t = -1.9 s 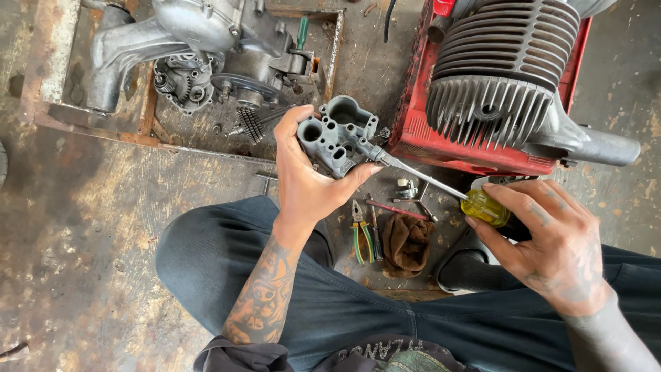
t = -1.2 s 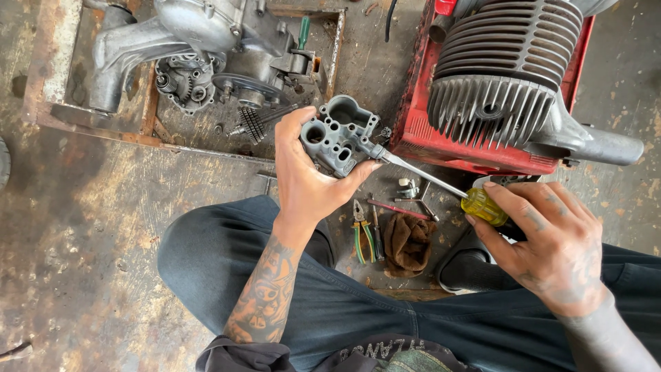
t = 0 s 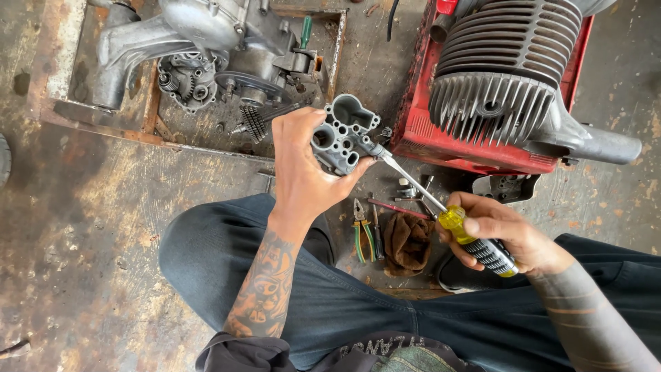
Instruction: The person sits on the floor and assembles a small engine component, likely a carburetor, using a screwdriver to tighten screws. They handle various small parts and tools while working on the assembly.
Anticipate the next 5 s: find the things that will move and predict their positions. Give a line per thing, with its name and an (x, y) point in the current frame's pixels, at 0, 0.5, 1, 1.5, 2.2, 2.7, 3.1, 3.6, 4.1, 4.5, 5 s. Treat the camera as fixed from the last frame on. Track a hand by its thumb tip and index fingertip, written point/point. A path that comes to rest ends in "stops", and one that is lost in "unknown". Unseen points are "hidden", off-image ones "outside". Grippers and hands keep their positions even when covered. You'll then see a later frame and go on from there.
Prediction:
grey metal carburetor body: (344, 135) (342, 134) (345, 137) (344, 135) (347, 140) (344, 138) (343, 137) (346, 139) (346, 139) (343, 139) (313, 120)
yellow and black screwdriver: (453, 221) (463, 205) (459, 226) (454, 215) (456, 228) (457, 221) (457, 214) (456, 218) (454, 222) (453, 225) (470, 198)
left hand: (368, 157)/(325, 113) (368, 159)/(321, 111) (372, 163)/(323, 113) (372, 160)/(323, 111) (370, 166)/(327, 117) (373, 164)/(327, 114) (374, 167)/(321, 112) (375, 168)/(326, 112) (376, 168)/(328, 114) (375, 167)/(326, 116) (341, 141)/(289, 102)
right hand: (469, 227)/(445, 223) (468, 222)/(473, 197) (475, 216)/(451, 237) (456, 234)/(453, 224) (469, 223)/(444, 243) (457, 254)/(446, 211) (463, 239)/(444, 195) (463, 240)/(442, 196) (461, 244)/(439, 200) (461, 243)/(436, 208) (474, 218)/(455, 181)

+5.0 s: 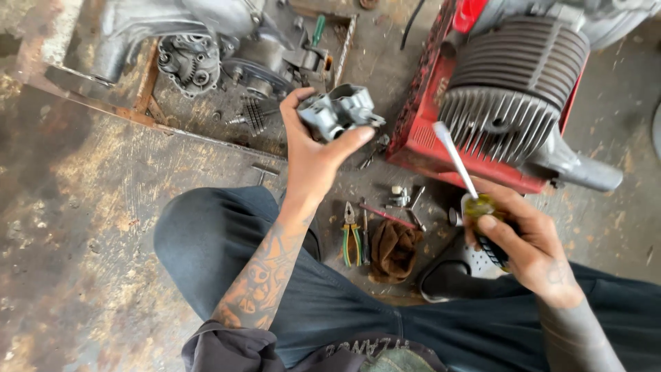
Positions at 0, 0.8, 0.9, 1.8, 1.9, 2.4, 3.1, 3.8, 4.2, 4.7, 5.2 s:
grey metal carburetor body: (338, 114) (333, 123) (338, 132) (402, 190) (406, 197) (399, 211) (376, 195) (355, 184) (354, 179) (358, 166) (376, 170)
yellow and black screwdriver: (478, 206) (413, 233) (413, 239) (418, 223) stops
domed carburetor float cover: (399, 196) (399, 196) (399, 196) (399, 196) (399, 196) (399, 196) (399, 196) (399, 196) (411, 186) (428, 199) (450, 207)
left hand: (363, 138)/(314, 93) (336, 130)/(319, 103) (345, 141)/(322, 107) (391, 208)/(405, 172) (396, 212)/(412, 179) (402, 180)/(387, 182) (372, 165)/(371, 180) (342, 157)/(348, 174) (338, 151)/(348, 166) (336, 136)/(350, 149) (351, 142)/(370, 149)
right hand: (484, 225)/(468, 187) (411, 246)/(405, 220) (411, 244)/(404, 218) (424, 166)/(398, 168) (428, 165)/(397, 167) (412, 181)/(404, 190) (406, 176)/(402, 173) (414, 198)/(417, 177) (396, 194)/(410, 181) (435, 194)/(424, 185) (459, 213)/(452, 190)

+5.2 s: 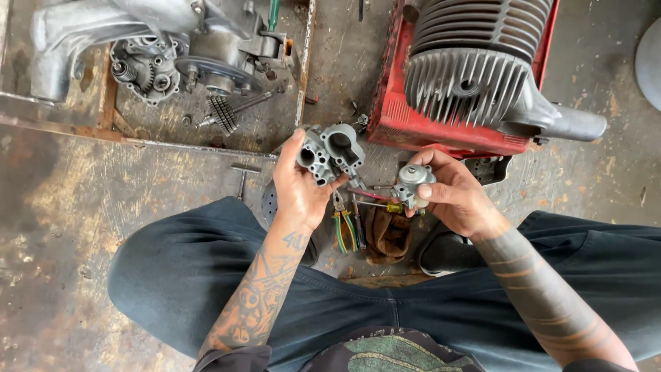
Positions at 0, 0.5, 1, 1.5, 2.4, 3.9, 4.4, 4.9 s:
grey metal carburetor body: (330, 154) (363, 169) (376, 180) (379, 199) (379, 204) (380, 199) (381, 189) (375, 185)
domed carburetor float cover: (413, 183) (430, 171) (452, 175) (423, 194) (406, 205) (404, 199) (406, 190) (403, 187)
left hand: (295, 128)/(323, 133) (337, 152)/(362, 148) (372, 172)/(373, 156) (374, 172)/(383, 182) (374, 176)/(378, 198) (371, 172)/(379, 194) (370, 172)/(379, 173) (372, 177)/(368, 162)
right hand: (422, 188)/(413, 165) (431, 182)/(447, 155) (444, 197)/(447, 159) (433, 213)/(413, 180) (421, 224)/(400, 207) (420, 222)/(401, 196) (424, 222)/(403, 165) (395, 227)/(389, 163)

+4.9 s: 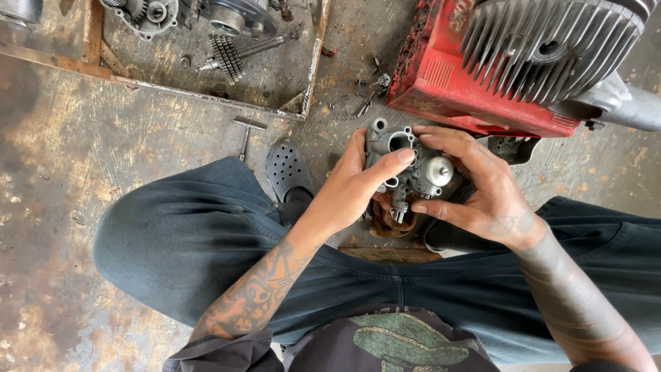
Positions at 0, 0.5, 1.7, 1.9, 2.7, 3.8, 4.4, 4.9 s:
grey metal carburetor body: (401, 165) (398, 166) (396, 170) (375, 149) (288, 114) (296, 135) (290, 120) (298, 90)
domed carburetor float cover: (435, 173) (431, 177) (427, 203) (406, 164) (302, 101) (310, 131) (302, 113) (317, 78)
left hand: (402, 158)/(394, 137) (402, 164)/(393, 138) (415, 219)/(401, 139) (392, 177)/(381, 118) (293, 94)/(286, 103) (299, 134)/(291, 132) (290, 113)/(283, 115) (305, 76)/(290, 73)
right hand: (417, 215)/(422, 142) (415, 217)/(422, 149) (423, 227)/(419, 159) (417, 214)/(427, 115) (404, 176)/(407, 162) (352, 112)/(352, 104) (344, 106)/(345, 98) (359, 118)/(365, 89)

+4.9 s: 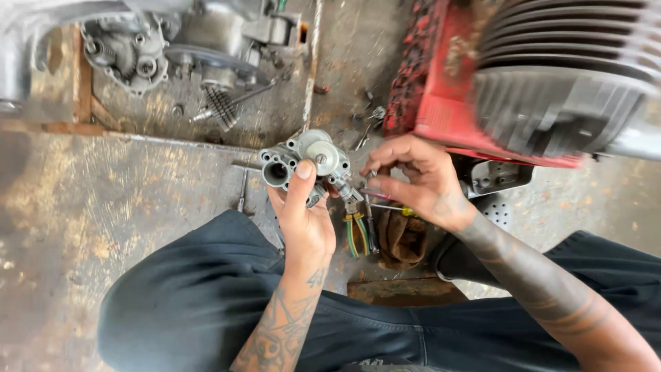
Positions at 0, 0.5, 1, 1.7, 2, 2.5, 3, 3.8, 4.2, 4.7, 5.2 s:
grey metal carburetor body: (303, 170) (408, 207) (455, 227) (502, 231) (369, 192) (259, 194) (261, 192) (257, 199) (258, 199) (258, 202) (260, 204)
domed carburetor float cover: (321, 156) (454, 200) (513, 230) (564, 258) (419, 196) (276, 180) (275, 191) (265, 205) (265, 206) (265, 210) (267, 211)
small metal screw: (369, 177) (510, 270) (580, 327) (622, 265) (486, 242) (350, 176) hidden hidden hidden hidden hidden
left hand: (309, 160)/(292, 150) (450, 221)/(395, 163) (528, 261)/(440, 179) (590, 295)/(491, 173) (421, 214)/(354, 160) (264, 180)/(251, 179) (259, 198)/(260, 182) (247, 206)/(254, 191) (247, 205)/(254, 193) (247, 208)/(256, 197) (249, 208)/(259, 198)
right hand: (366, 183)/(370, 156) (505, 281)/(525, 265) (575, 316)/(600, 323) (609, 270)/(643, 258) (486, 251)/(495, 230) (353, 176)/(354, 171) (341, 135)/(342, 130) (376, 143)/(377, 135) (365, 143)/(367, 132) (350, 125)/(351, 117) (347, 131)/(348, 125)

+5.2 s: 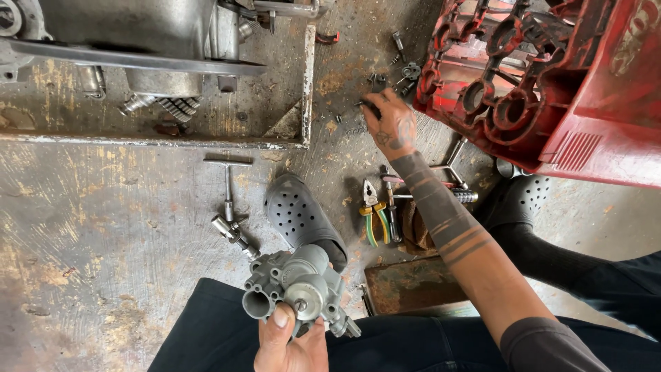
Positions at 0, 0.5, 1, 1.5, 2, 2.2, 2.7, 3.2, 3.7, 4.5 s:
grey metal carburetor body: (292, 287) (308, 269) (352, 270) outside outside outside outside outside outside (306, 227)
domed carburetor float cover: (305, 298) (329, 270) (392, 260) outside outside outside outside outside outside (359, 194)
small metal screw: (358, 103) (366, 118) (442, 246) outside hidden hidden hidden hidden hidden hidden
left hand: (285, 313)/(284, 265) (309, 292)/(295, 250) (391, 284)/(339, 243) outside unknown
right hand: (365, 108)/(366, 98) (375, 128)/(377, 121) (429, 236)/(449, 243) outside unknown

